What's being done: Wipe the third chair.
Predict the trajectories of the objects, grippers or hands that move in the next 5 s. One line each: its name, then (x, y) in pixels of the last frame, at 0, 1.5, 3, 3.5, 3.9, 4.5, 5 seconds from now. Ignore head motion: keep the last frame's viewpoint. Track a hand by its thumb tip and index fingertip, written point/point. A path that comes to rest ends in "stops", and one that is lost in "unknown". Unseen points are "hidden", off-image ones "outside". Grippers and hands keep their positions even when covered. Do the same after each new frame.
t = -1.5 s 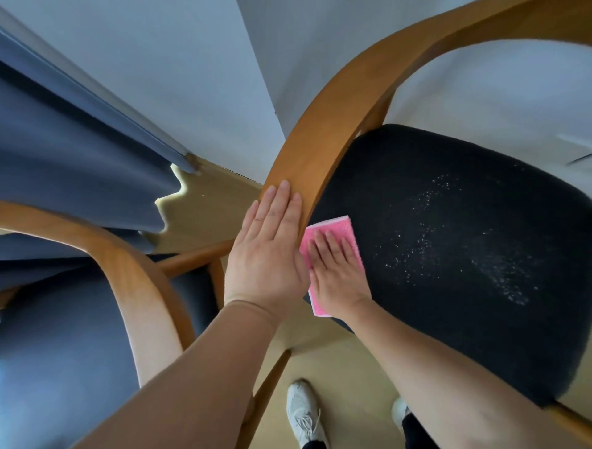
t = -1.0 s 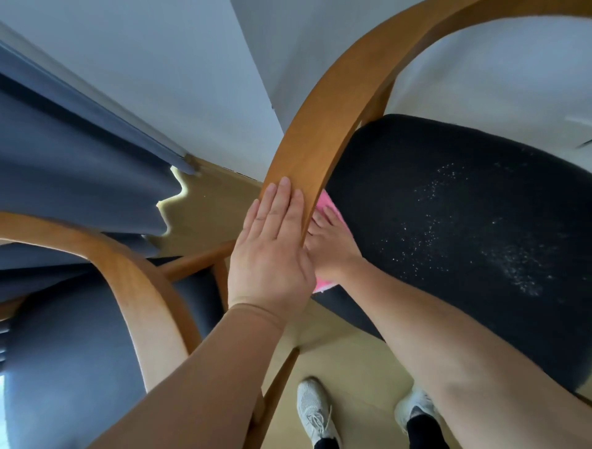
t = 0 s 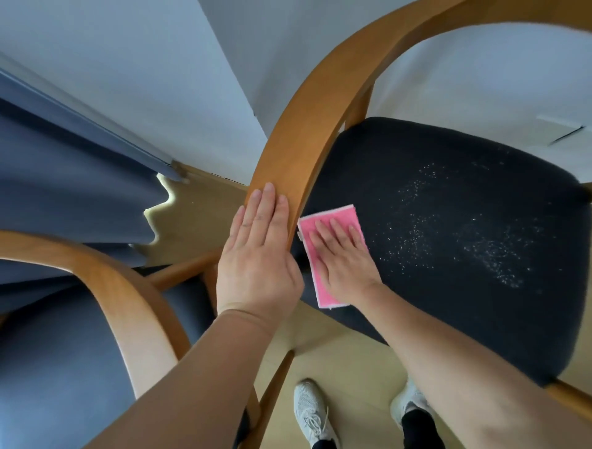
pink cloth with white edging: (334, 256) (358, 185) (393, 145) (434, 168) (422, 310) (445, 229) (434, 152)
left hand: (281, 239)/(277, 194) (293, 241)/(294, 193) (335, 159)/(341, 100) (341, 156)/(345, 96) (355, 171)/(370, 123) (355, 175)/(360, 137) (349, 171)/(352, 152)
right hand: (315, 260)/(315, 225) (338, 181)/(342, 153) (376, 125)/(387, 114) (418, 160)/(437, 139) (403, 305)/(417, 284) (427, 218)/(442, 194) (421, 134)/(433, 120)

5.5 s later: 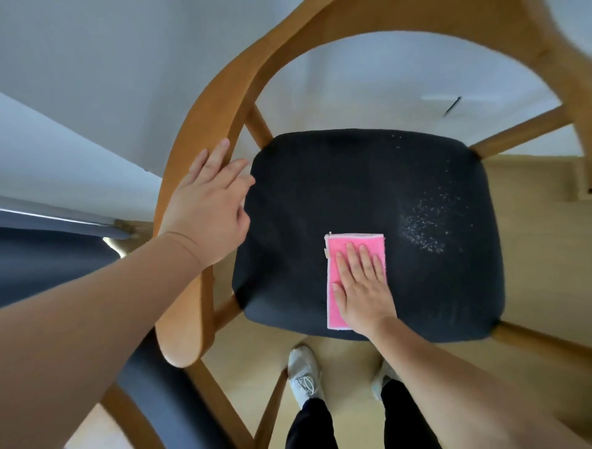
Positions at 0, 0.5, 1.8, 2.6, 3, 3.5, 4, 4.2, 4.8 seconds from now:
pink cloth with white edging: (356, 280) (387, 301) (424, 226) (448, 241) (439, 166) (463, 203) (475, 296) (470, 304) (435, 365)
left hand: (247, 201)/(250, 177) (329, 270)/(341, 234) (329, 278)/(339, 238) (342, 279)/(350, 240) (343, 279)/(349, 241) (338, 279)/(347, 241) (328, 285)/(342, 242) (313, 316)/(323, 278) (315, 378)/(333, 337)
right hand: (338, 283)/(344, 253) (373, 308)/(374, 278) (408, 225)/(418, 200) (432, 236)/(448, 211) (426, 153)/(438, 134) (458, 196)/(476, 177) (474, 287)/(501, 275) (462, 301)/(489, 286) (455, 341)/(429, 337)

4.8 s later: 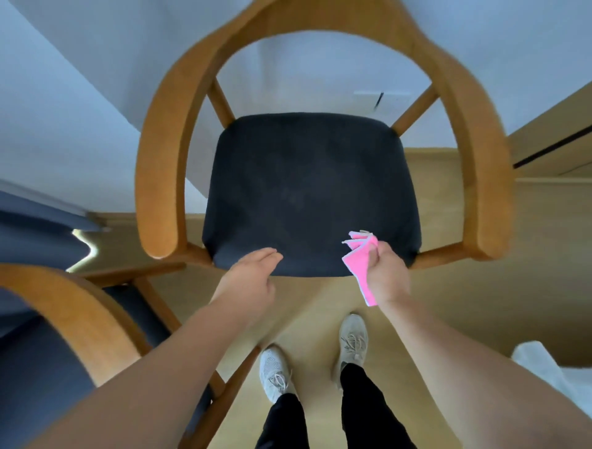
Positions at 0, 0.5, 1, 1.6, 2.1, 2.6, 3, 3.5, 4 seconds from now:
pink cloth with white edging: (361, 265) (322, 262) (181, 282) (107, 221) (124, 226) (132, 232) (133, 187) (137, 169) (164, 83)
left hand: (265, 272)/(279, 243) (176, 295)/(178, 241) (137, 307)/(106, 241) (86, 237)/(76, 228) (87, 249)/(103, 231) (83, 281)/(95, 261) (108, 233)/(117, 213) (158, 233)/(148, 184) (164, 183)/(155, 150)
right hand: (372, 242)/(356, 246) (321, 195)/(297, 196) (182, 260)/(86, 244) (103, 198)/(102, 192) (164, 227)/(112, 233) (123, 242)/(134, 236) (126, 185)/(130, 184) (132, 163)/(133, 163) (151, 68)/(166, 77)

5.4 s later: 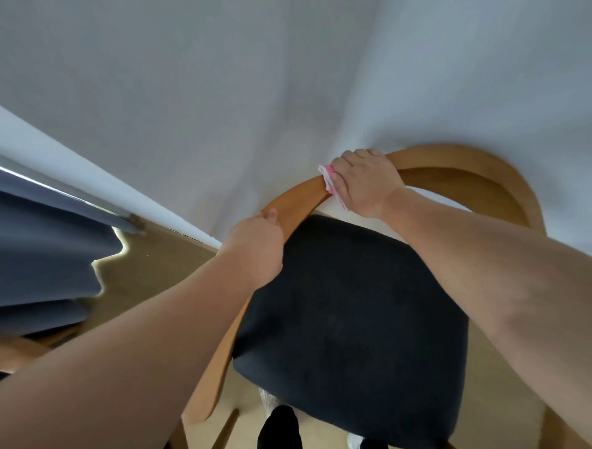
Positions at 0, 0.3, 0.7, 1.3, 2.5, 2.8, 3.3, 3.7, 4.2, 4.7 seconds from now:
pink cloth with white edging: (333, 182) (359, 173) (394, 161) (440, 161) (515, 214) (518, 236) (533, 266) (560, 302) (581, 354) (581, 414)
left hand: (267, 252)/(273, 209) (274, 239)/(272, 198) (276, 233)/(269, 195) (375, 204)/(398, 152) (441, 200)/(482, 151) (448, 202)/(481, 153) (491, 251)/(542, 219) (506, 275)/(552, 242) (471, 353)/(500, 315) outside
right hand: (332, 170)/(341, 171) (360, 162)/(371, 163) (392, 159)/(405, 149) (438, 160)/(449, 139) (510, 215)/(527, 190) (514, 239)/(533, 222) (530, 272)/(553, 250) (552, 307)/(587, 286) (556, 357)/outside (549, 418)/outside

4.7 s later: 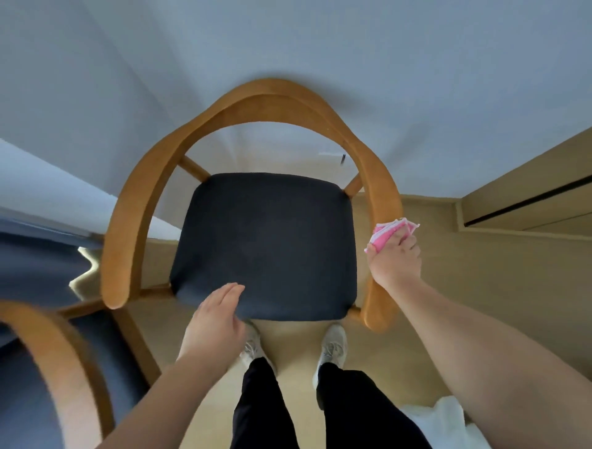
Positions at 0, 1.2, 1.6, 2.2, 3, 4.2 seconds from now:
pink cloth with white edging: (389, 233) (179, 415) (234, 368) (215, 296) (232, 127) (330, 136)
left hand: (235, 312)/(239, 278) (159, 436)/(160, 397) (242, 415)/(213, 373) (214, 314)/(193, 284) (226, 136)/(216, 129) (199, 180)/(173, 146)
right hand: (371, 244)/(407, 225) (191, 443)/(205, 347) (242, 345)/(244, 300) (220, 281)/(183, 268) (234, 129)/(233, 122) (336, 156)/(329, 145)

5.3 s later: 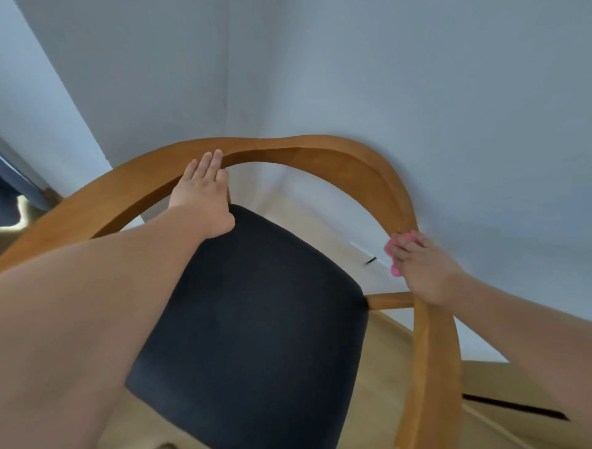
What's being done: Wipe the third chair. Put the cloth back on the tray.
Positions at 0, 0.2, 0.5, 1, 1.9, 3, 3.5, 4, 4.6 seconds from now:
pink cloth with white edging: (398, 252) (412, 284) (391, 282) hidden hidden hidden hidden hidden hidden
left hand: (226, 208)/(224, 163) (230, 219)/(244, 177) (197, 220)/(225, 166) unknown
right hand: (408, 274)/(394, 265) (428, 306)/(410, 300) (421, 294)/(392, 289) unknown

